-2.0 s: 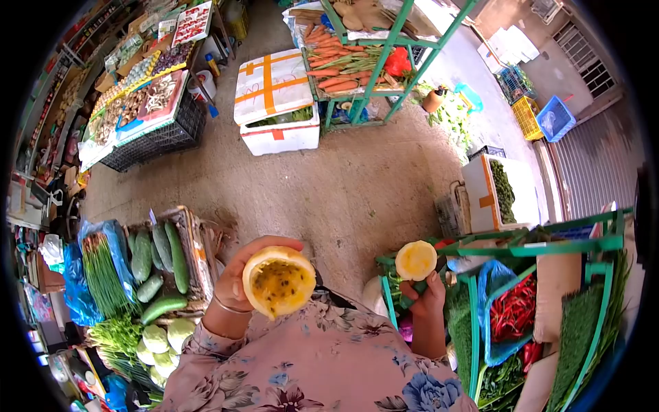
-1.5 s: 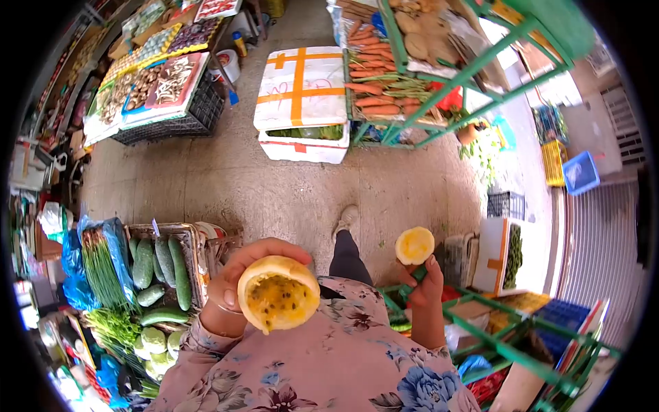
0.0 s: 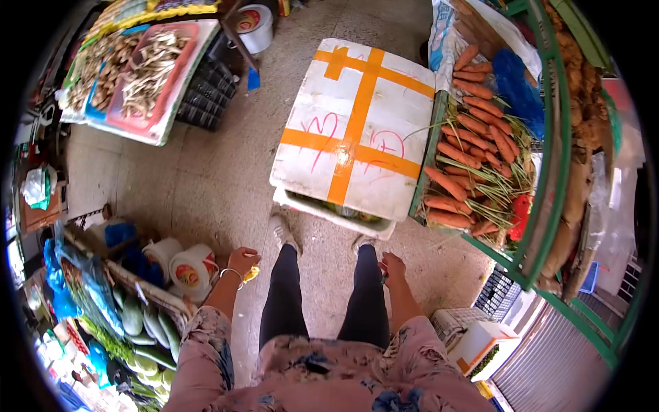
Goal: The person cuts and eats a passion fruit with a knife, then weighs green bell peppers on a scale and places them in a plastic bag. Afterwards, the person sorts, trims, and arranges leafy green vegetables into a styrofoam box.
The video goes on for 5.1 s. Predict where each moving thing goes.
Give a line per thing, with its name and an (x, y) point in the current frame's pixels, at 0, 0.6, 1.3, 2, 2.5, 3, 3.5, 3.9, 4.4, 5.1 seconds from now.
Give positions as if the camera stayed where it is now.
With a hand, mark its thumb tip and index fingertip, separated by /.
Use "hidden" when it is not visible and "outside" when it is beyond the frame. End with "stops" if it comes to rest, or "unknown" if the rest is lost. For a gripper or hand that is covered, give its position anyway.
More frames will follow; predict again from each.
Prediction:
large yellow passion fruit half with pulp: (250, 273) (273, 213) (266, 185) (279, 174) (289, 207) (293, 208) (249, 152) hidden hidden hidden
small green-handled knife: (384, 274) (373, 245) (367, 221) (376, 196) (386, 227) (374, 236) (361, 251) hidden hidden hidden
styrofoam box lid with orange tape: (355, 129) (359, 136) (350, 122) (360, 102) (367, 118) (365, 114) (365, 141) stops
left hand: (260, 257)/(256, 254) (281, 192)/(274, 187) (275, 166)/(269, 167) (277, 148)/(283, 153) (291, 185)/(285, 187) (294, 183)/(292, 189) (227, 175)/(257, 136) unknown
right hand: (381, 253)/(382, 255) (379, 224)/(382, 226) (377, 200)/(383, 201) (381, 168)/(391, 168) (387, 210)/(390, 210) (389, 213)/(385, 218) (366, 231)/(363, 236) (347, 260)/(346, 255) (394, 299)/(394, 294) (415, 356)/(412, 353)

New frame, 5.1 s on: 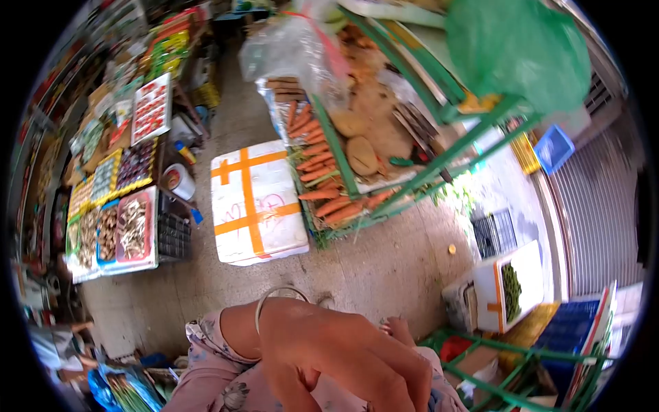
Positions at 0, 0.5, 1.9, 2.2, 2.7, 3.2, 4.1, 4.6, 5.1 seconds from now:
large yellow passion fruit half with pulp: hidden (422, 367) hidden hidden (580, 190) (591, 190) (594, 203) (549, 163) (549, 166)
small green-handled knife: hidden hidden hidden hidden hidden hidden hidden (504, 248) (537, 205)
left hand: outside (392, 380)/(445, 387) (594, 279)/(586, 296) (600, 222)/(598, 244) (575, 169)/(581, 182) (594, 190)/(587, 185) (595, 205)/(592, 202) (543, 156)/(551, 156) (545, 154)/(549, 159)
right hand: (390, 318)/(387, 318) (370, 332)/(370, 333) (448, 339)/(443, 341) (472, 325)/(466, 330) (496, 269)/(492, 271) (503, 250)/(499, 249) (501, 254)/(495, 258) (503, 248)/(499, 252) (540, 208)/(536, 206)

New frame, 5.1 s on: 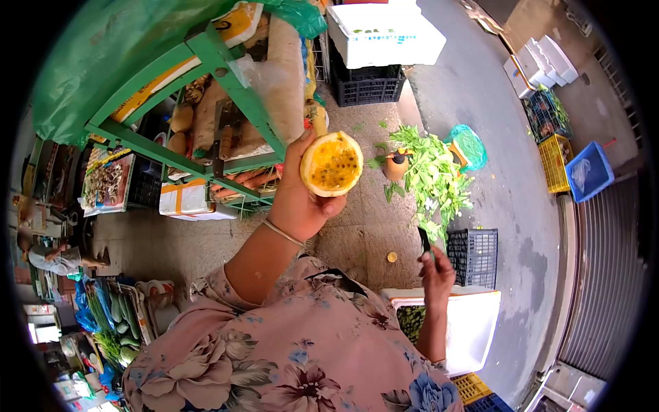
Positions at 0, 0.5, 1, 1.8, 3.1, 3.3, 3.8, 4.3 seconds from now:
large yellow passion fruit half with pulp: (332, 165) (355, 195) (367, 198) (356, 208) (356, 207) (359, 208) hidden hidden
small green-handled knife: (426, 245) (409, 207) (415, 211) (372, 231) (395, 228) (450, 219) (497, 251) (501, 262)
left hand: (303, 131)/(341, 145) (332, 159)/(363, 175) (350, 161)/(372, 178) (350, 174)/(362, 190) (347, 172)/(360, 186) (342, 168)/(369, 188) unknown
right hand: (425, 254)/(428, 247) (411, 217)/(421, 211) (408, 219)/(417, 207) (391, 250)/(390, 239) (394, 235)/(402, 226) (452, 229)/(461, 221) (497, 260)/(500, 260) (503, 272)/(503, 272)

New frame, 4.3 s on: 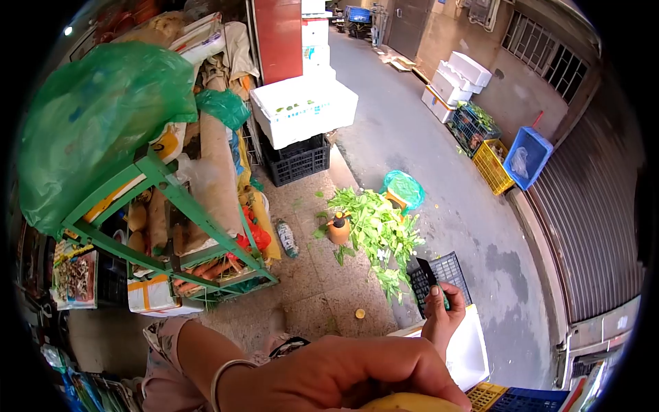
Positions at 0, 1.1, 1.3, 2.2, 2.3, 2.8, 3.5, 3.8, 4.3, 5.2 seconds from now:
large yellow passion fruit half with pulp: (410, 404) (382, 254) (335, 286) hidden hidden hidden hidden hidden hidden hidden
small green-handled knife: (432, 280) (434, 288) (416, 316) (368, 333) (369, 334) (302, 311) (158, 325) (124, 323) (78, 352) (51, 345)
left hand: outside/(454, 407) (350, 211)/(387, 234) (326, 272)/(338, 288) (213, 344)/(215, 349) (217, 349)/(221, 352) (207, 377)/(208, 375) outside (163, 410)/(168, 410) (77, 354)/(79, 349) (50, 345)/(51, 342)
right hand: (437, 288)/(438, 288) (438, 296)/(435, 296) (421, 317)/(418, 320) (369, 333)/(361, 325) (368, 340)/(358, 330) (300, 310)/(300, 318) (168, 320)/(170, 323) (123, 323)/(124, 324) (77, 355)/(78, 357) (53, 316)/(53, 314)

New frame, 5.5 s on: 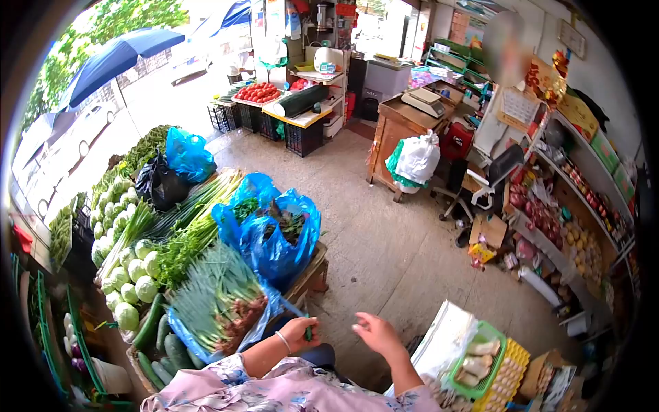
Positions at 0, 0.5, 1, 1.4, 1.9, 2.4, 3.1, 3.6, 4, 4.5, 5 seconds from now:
small green-handled knife: (308, 327) (369, 199) (371, 144) (333, 131) (300, 86) (303, 96) (311, 96) (317, 96) (351, 99) (377, 49) (449, 93)
white paper tissue: hidden hidden hidden hidden hidden (296, 33) (288, 59) (321, 76) (344, 83) hidden hidden
left hand: (316, 320)/(317, 325) (379, 203)/(376, 205) (378, 142)/(380, 144) (336, 128)/(337, 130) (302, 84)/(303, 85) (296, 96)/(298, 95) (301, 85)/(301, 85) (315, 91)/(312, 95) (345, 96)/(339, 99) (364, 42)/(363, 42) (418, 75)/(415, 71)
right hand: (356, 328)/(359, 315) (436, 294)/(436, 301) (433, 210)/(433, 211) (364, 118)/(362, 120) (342, 97)/(342, 98) (301, 48)/(300, 48) (293, 69)/(293, 70) (318, 86)/(316, 88) (338, 92)/(337, 96) (342, 49)/(353, 48) (392, 77)/(401, 66)

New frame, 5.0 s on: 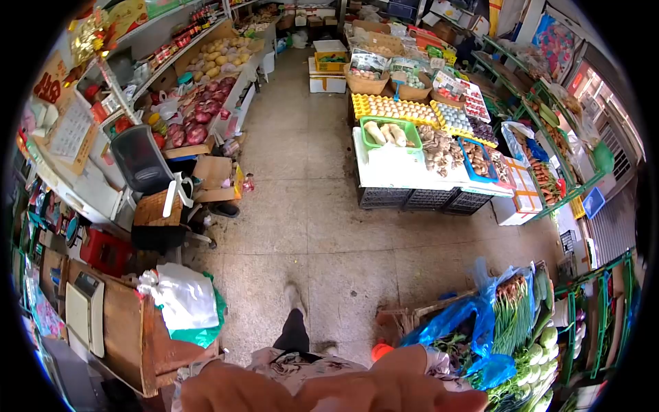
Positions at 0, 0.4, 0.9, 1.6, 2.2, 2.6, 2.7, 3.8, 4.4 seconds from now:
small green-handled knife: (202, 188) (274, 81) (301, 53) (263, 42) (279, 28) (280, 25) (278, 24) (295, 18) (299, 32)
white paper tissue: hidden hidden (321, 42) outside hidden hidden hidden (301, 12) (307, 27)
left hand: (235, 352)/(268, 378) (227, 102)/(241, 93) (309, 49)/(313, 48) (270, 40)/(272, 42) (285, 26)/(287, 28) (284, 23)/(286, 24) (283, 22)/(285, 23) (298, 18)/(299, 19) (301, 33)/(302, 34)
right hand: (466, 379)/outside (328, 84)/(277, 93) (347, 51)/(330, 48) (287, 9)/(280, 6) outside outside outside (301, 18)/(300, 19) (322, 50)/(323, 57)

